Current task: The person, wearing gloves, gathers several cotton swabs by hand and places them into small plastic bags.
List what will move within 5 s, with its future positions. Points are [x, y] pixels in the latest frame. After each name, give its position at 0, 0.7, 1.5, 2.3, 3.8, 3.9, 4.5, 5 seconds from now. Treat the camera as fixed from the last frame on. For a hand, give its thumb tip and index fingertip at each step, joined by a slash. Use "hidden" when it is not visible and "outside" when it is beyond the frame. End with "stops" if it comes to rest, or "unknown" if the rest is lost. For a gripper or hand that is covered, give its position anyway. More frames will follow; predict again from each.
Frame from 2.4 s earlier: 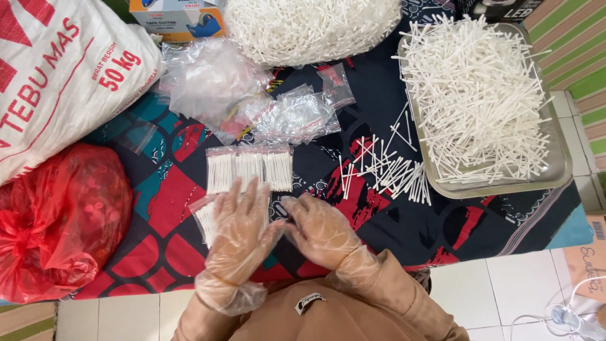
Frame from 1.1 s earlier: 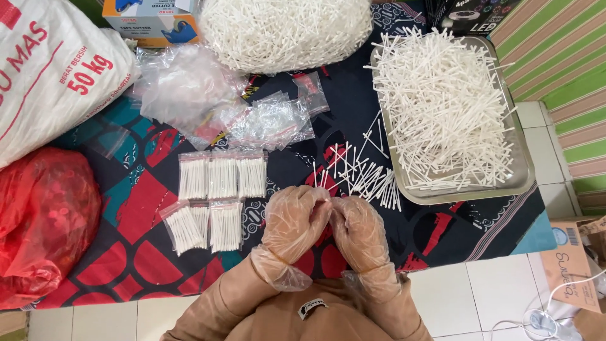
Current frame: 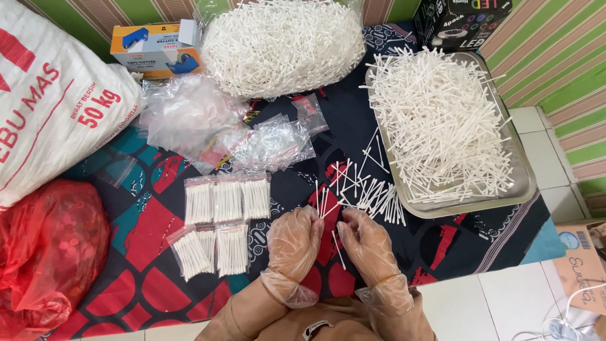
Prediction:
white cotton swab: hidden hidden hidden [363, 208] [371, 222] [374, 225] [353, 246] [348, 237]
left hand: [319, 220]/[315, 220] [342, 251]/[342, 243] [332, 193]/[330, 190] [338, 234]/[334, 209] [358, 242]/[360, 236] [354, 247]/[357, 235] [351, 246]/[351, 242] [330, 221]/[319, 215]
right hand: [342, 228]/[345, 215] [347, 236]/[345, 227] [347, 205]/[346, 194] [363, 216]/[364, 213] [369, 226]/[366, 223] [370, 227]/[368, 229] [356, 259]/[356, 261] [352, 226]/[352, 223]

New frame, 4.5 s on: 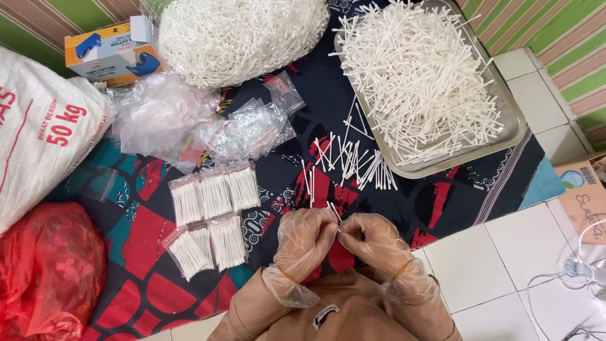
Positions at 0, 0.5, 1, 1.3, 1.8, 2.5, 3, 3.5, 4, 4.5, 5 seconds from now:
white cotton swab: [312, 185] [312, 185] [304, 193] [332, 210] [327, 216] hidden hidden hidden hidden hidden hidden
white cotton swab: hidden hidden hidden [313, 187] [313, 187] [319, 190] [343, 206] hidden hidden hidden hidden
white cotton swab: hidden [303, 180] [303, 180] [303, 180] [303, 180] [303, 180] [303, 180] [302, 180] [336, 199] [352, 205] [344, 211]
left hand: [334, 227]/[334, 223] [314, 206]/[302, 202] [299, 203]/[290, 211] [330, 223]/[322, 217] [327, 222]/[324, 225] [311, 202]/[306, 204] [338, 219]/[333, 220] [313, 193]/[298, 190] [329, 207]/[327, 213] [325, 214]/[335, 214] [329, 223]/[322, 212]
right hand: [345, 239]/[346, 241] [336, 207]/[336, 205] [327, 207]/[326, 200] [335, 205]/[333, 200] [333, 225]/[335, 219] [337, 210]/[339, 202] [336, 210]/[333, 206] [371, 191]/[379, 193] [338, 203]/[337, 198] [351, 205]/[348, 209] [346, 217]/[348, 209]

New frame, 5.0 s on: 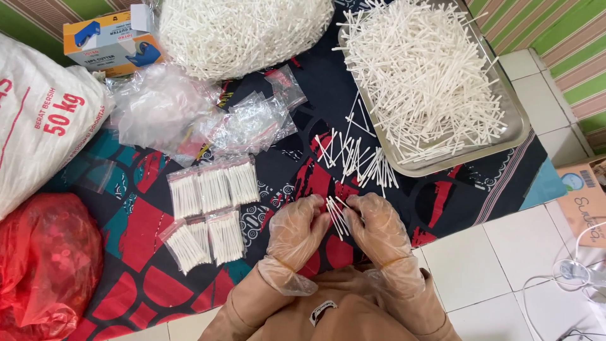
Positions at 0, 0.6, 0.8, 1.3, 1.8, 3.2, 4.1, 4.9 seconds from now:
small bunch of white cotton swabs: [337, 218] [327, 213] stops
left hand: [329, 216]/[322, 205] [329, 237]/[313, 195] [326, 229]/[311, 190] [320, 177]/[312, 153] [325, 174]/[321, 175] [327, 194]/[325, 195] [322, 173]/[315, 176] [327, 188]/[316, 201]
right hand: [346, 210]/[348, 203] [333, 232]/[331, 215] [334, 224]/[334, 209] [322, 160]/[331, 158] [331, 171]/[334, 172] [347, 183]/[365, 156] [331, 171]/[335, 179] [342, 182]/[347, 182]

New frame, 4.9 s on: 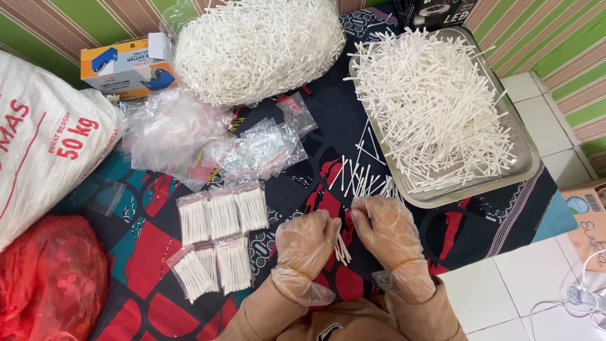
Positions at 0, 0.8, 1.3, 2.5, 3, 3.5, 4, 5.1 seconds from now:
white cotton swab: [336, 176] [336, 176] [336, 176] [336, 176] [336, 176] [336, 173] [340, 204] hidden
left hand: [337, 218]/[325, 231] [336, 188]/[335, 194] [327, 222]/[326, 217] [325, 192]/[320, 183] [337, 234]/[332, 239] [331, 188]/[321, 184] [330, 205]/[322, 203] [352, 209]/[340, 206]
right hand: [351, 212]/[357, 212] [356, 194]/[347, 182] [348, 226]/[345, 224] [333, 191]/[342, 193] [352, 241]/[360, 246] [342, 207]/[346, 200] [349, 202]/[343, 194] [366, 213]/[363, 200]

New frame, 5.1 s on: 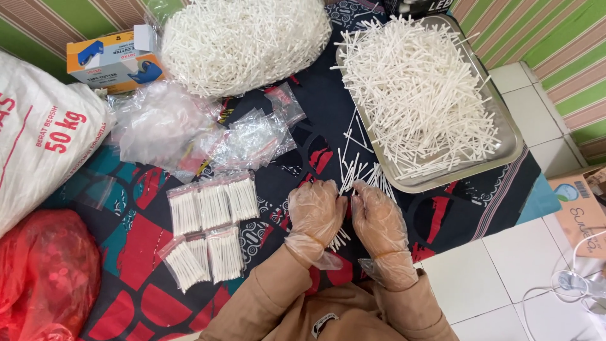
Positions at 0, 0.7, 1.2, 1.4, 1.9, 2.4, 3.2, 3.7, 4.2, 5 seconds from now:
small bunch of white cotton swabs: [338, 239] [338, 239] [338, 239] [338, 239] [338, 239] [338, 239] [329, 227] [336, 233] stops
left hand: [344, 196]/[332, 194] [350, 196]/[342, 188] [349, 194]/[342, 187] [347, 189]/[344, 187] [336, 197]/[330, 192] [329, 186]/[320, 187] [326, 220]/[321, 207] [336, 196]/[330, 194] [356, 216]/[343, 218] [346, 192]/[337, 191]
right hand: [357, 200]/[354, 186] [361, 202]/[354, 196] [362, 196]/[356, 186] [362, 195]/[358, 188] [357, 192]/[357, 193] [344, 189]/[345, 193] [334, 224]/[336, 220] [346, 213]/[346, 210] [353, 205]/[350, 209] [357, 196]/[355, 185]

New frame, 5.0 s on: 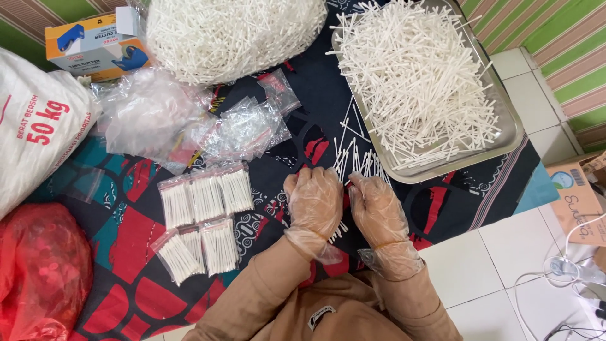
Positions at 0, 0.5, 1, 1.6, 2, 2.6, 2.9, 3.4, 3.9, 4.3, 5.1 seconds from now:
white cotton swab: hidden hidden [347, 180] [344, 192] [353, 208] [339, 204] hidden hidden hidden hidden hidden
small empty clear zip bag: hidden hidden hidden hidden hidden hidden hidden hidden hidden [291, 136] [317, 180]
left hand: [341, 185]/[331, 184] [329, 172]/[323, 176] [340, 192]/[337, 195] [335, 210]/[334, 212] [341, 222]/[342, 220] [307, 198]/[307, 191] [309, 206]/[308, 196] [287, 177]/[264, 153] [297, 179]/[271, 152] [290, 168]/[278, 143] [299, 181]/[301, 166]
right hand: [353, 189]/[350, 178] [345, 191]/[344, 181] [346, 191]/[343, 183] [335, 208]/[338, 203] [357, 203]/[356, 202] [343, 210]/[345, 210] [337, 208]/[342, 214] [298, 180]/[294, 168] [280, 156]/[278, 145] [326, 160]/[315, 147] [338, 182]/[337, 169]

